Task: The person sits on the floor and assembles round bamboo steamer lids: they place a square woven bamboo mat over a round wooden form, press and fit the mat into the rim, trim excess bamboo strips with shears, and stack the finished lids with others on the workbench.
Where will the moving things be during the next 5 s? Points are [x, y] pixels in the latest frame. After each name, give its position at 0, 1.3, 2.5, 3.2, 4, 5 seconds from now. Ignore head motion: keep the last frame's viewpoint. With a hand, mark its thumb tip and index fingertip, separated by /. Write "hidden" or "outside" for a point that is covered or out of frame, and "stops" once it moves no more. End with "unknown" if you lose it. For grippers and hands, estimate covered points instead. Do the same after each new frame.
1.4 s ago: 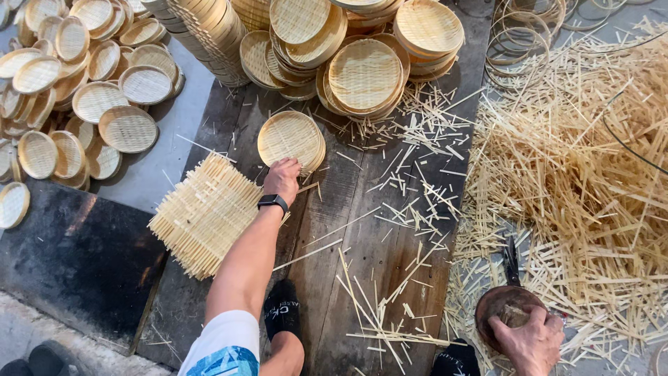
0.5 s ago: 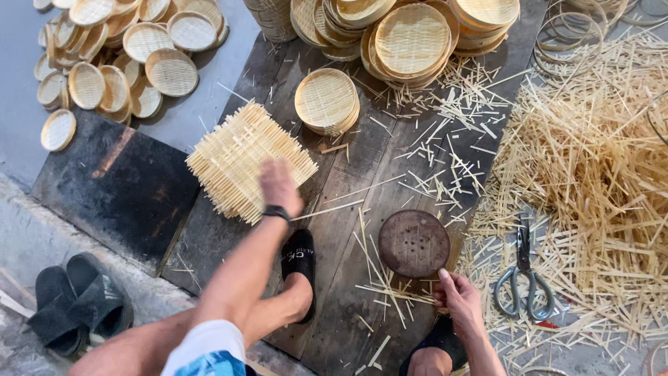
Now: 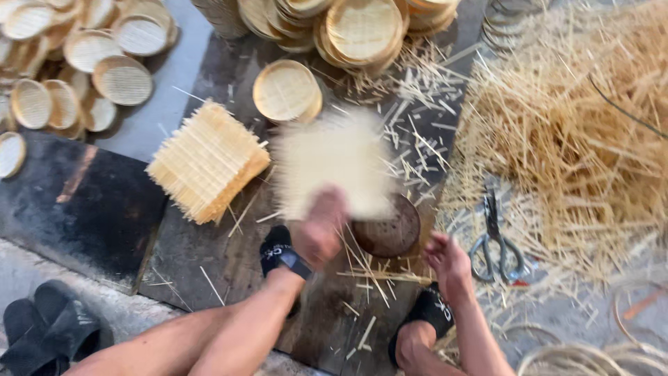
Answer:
woven bamboo mat: [334, 167] [393, 240] stops
thin bamboo rim ring: hidden [659, 344] [423, 342] [406, 248] [406, 261] [391, 232]
left hand: [331, 221]/[342, 197] [301, 211]/[281, 198] [393, 206]/[388, 262] [355, 181]/[362, 199] [372, 199]/[367, 222] [360, 216]/[359, 207]
right hand: [453, 241]/[433, 238] [613, 352]/[646, 349] [396, 281]/[410, 280] [491, 218]/[457, 225] [471, 221]/[459, 250] [426, 235]/[435, 226]

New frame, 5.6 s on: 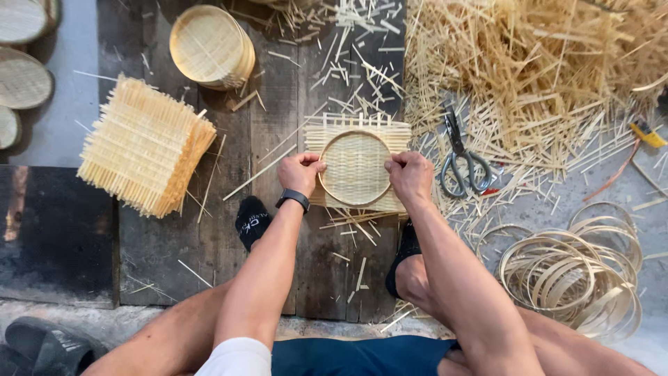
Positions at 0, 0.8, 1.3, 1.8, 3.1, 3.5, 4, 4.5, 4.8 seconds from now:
round dark wooden form: hidden hidden hidden hidden [380, 171] [363, 178] [367, 182] [369, 169] [374, 174]
metal shears: [459, 155] [459, 155] [459, 155] [459, 155] [459, 155] [459, 155] [462, 165] [442, 201] [418, 184]
woven bamboo mat: [356, 166] [356, 166] [356, 166] [373, 157] [365, 161] [365, 172] [369, 176] [372, 168] [378, 171]
thin bamboo rim ring: [355, 167] [357, 169] [356, 170] [370, 164] [364, 163] hidden hidden hidden hidden
left hand: [323, 164]/[318, 157] [327, 159]/[325, 154] [328, 161]/[321, 156] [357, 135]/[358, 131] [368, 144]/[360, 130] [361, 223]/[367, 218] [377, 197]/[373, 156] [374, 189]/[375, 147] [391, 190]/[379, 150]
right hand: [389, 162]/[394, 156] [387, 160]/[393, 155] [387, 160]/[393, 154] [336, 210]/[342, 170] [469, 123]/[465, 127] [478, 169]/[482, 169] [451, 185]/[471, 171] [432, 212]/[453, 200] [420, 200]/[439, 195]

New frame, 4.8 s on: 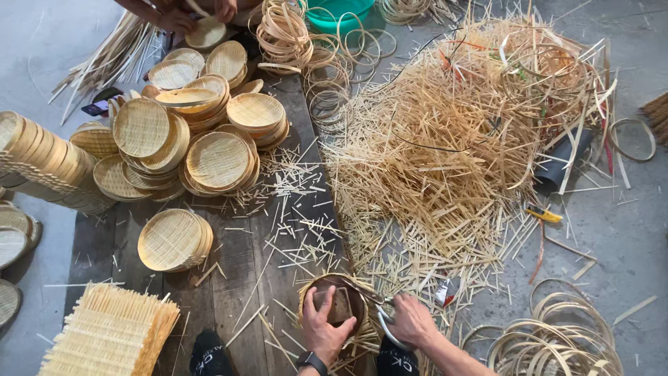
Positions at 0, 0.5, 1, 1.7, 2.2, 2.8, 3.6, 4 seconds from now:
metal shears: [380, 304] [382, 293] [382, 293] [377, 291] [380, 289] [373, 289] stops
left hand: [354, 320]/[331, 284] [345, 324]/[339, 293] [338, 332]/[346, 307] [341, 319]/[327, 279] [333, 326]/[335, 285] [348, 320]/[333, 285] [348, 318]/[322, 279] [347, 316]/[335, 277]
right hand: [386, 320]/[403, 309] [397, 302]/[401, 284] [385, 300]/[397, 280] [382, 298]/[394, 280] [382, 298]/[396, 280] [387, 296]/[391, 277] [396, 285]/[394, 274] [384, 297]/[392, 275]

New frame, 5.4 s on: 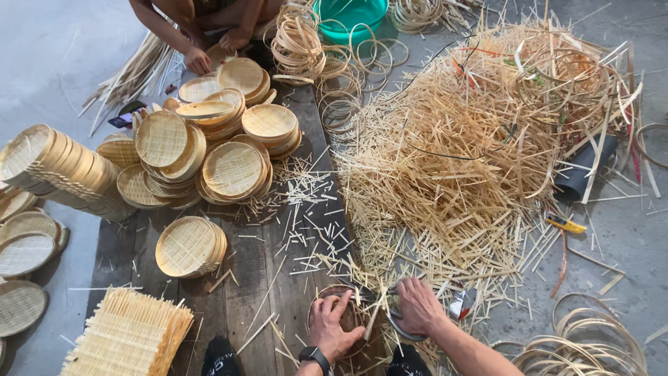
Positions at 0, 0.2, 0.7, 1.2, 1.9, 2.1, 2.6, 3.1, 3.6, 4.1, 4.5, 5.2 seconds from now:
round dark wooden form: [340, 316] [340, 317] [347, 324] [354, 339] [353, 339] [354, 338] [355, 333] [370, 318] [402, 338] [408, 323] [414, 327] [364, 304]
metal shears: [386, 301] [388, 302] [410, 290] [426, 279] stops
woven bamboo mat: hidden hidden hidden hidden hidden hidden hidden [342, 295] [317, 313] [237, 247] [180, 236] [179, 246]
thin bamboo rim ring: hidden hidden hidden [354, 330] [349, 334] [350, 334] [350, 331] [342, 295] [317, 313] [237, 247] [180, 236] [179, 246]
left hand: [362, 332]/[349, 290] [361, 333]/[349, 294] [363, 335]/[357, 296] [347, 296]/[343, 297] [325, 334]/[323, 331] [324, 335]/[321, 333] [347, 364]/[347, 359] [344, 316]/[336, 300] [331, 322]/[318, 309] [256, 283]/[259, 269] [210, 254]/[213, 250] [324, 291]/[333, 292]
right hand: [396, 317]/[405, 292] [403, 312]/[411, 301] [416, 298]/[424, 290] [370, 313]/[373, 317] [378, 332]/[377, 335] [380, 332]/[380, 335] [378, 337]/[377, 342] [360, 325]/[371, 309] [422, 334]/[403, 329] [424, 321]/[405, 319] [430, 321]/[411, 319] [384, 289]/[366, 287]

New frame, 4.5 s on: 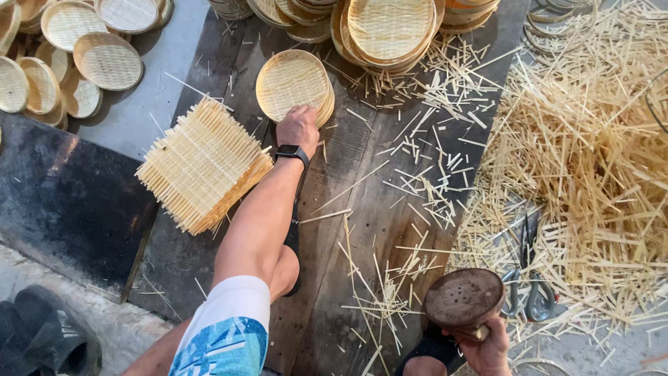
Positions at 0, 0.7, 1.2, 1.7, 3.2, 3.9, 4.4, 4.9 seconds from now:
round dark wooden form: [463, 300] [435, 259] [400, 252] [400, 252] hidden hidden hidden hidden
woven bamboo mat: [292, 85] [290, 99] stops
thin bamboo rim ring: [292, 85] [290, 99] stops
woven bamboo mat: [200, 164] [200, 164] [201, 157] [128, 116] [412, 294] stops
thin bamboo rim ring: hidden hidden hidden hidden outside [605, 350] [649, 368] outside
small bunch of bamboo rings: hidden hidden hidden hidden outside [583, 336] [599, 344] [610, 338]
left hand: [310, 120]/[314, 117] [409, 228]/[414, 232] [241, 174]/[210, 145] [129, 144]/[129, 130] [308, 237]/[294, 215] [300, 225]/[286, 202] [316, 220]/[303, 199] [505, 317]/[512, 320]
right hand: [493, 316]/[469, 297] [478, 269]/[454, 250] [443, 284]/[431, 283] [446, 282]/[435, 279] outside [560, 350]/[562, 344] outside/[614, 371] outside/[579, 364]

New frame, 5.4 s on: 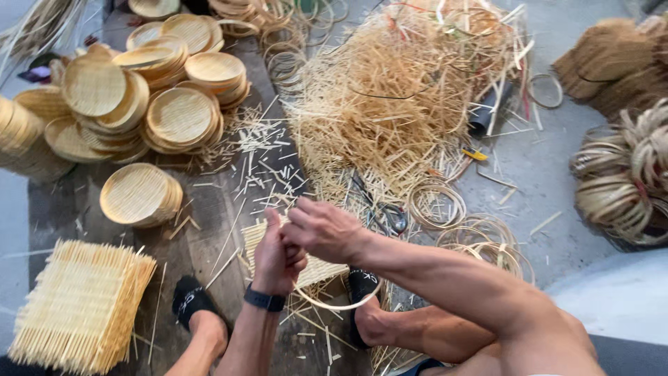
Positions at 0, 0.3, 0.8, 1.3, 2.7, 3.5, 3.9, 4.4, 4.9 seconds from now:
woven bamboo mat: [295, 254] [295, 254] [295, 254] [295, 254] [295, 254] [295, 254] [295, 254] [298, 238] [298, 255]
thin bamboo rim ring: [334, 266] [317, 256] [293, 251] [288, 236] [294, 252] [298, 254] [300, 250] [303, 250] [303, 263]
left hand: [267, 210]/[281, 244] [258, 212]/[275, 230] [250, 219]/[255, 238] [233, 214]/[242, 231] [266, 258]/[259, 255] [270, 259]/[264, 257] [279, 228]/[279, 224] [287, 225]/[287, 227] [288, 229]/[287, 239]
right hand: [294, 235]/[296, 230] [289, 215]/[289, 210] [312, 202]/[316, 220] [320, 206]/[313, 212] [318, 238]/[322, 232] [324, 241]/[328, 235] [298, 289]/[293, 243] [293, 293]/[283, 254] [294, 228]/[302, 239]

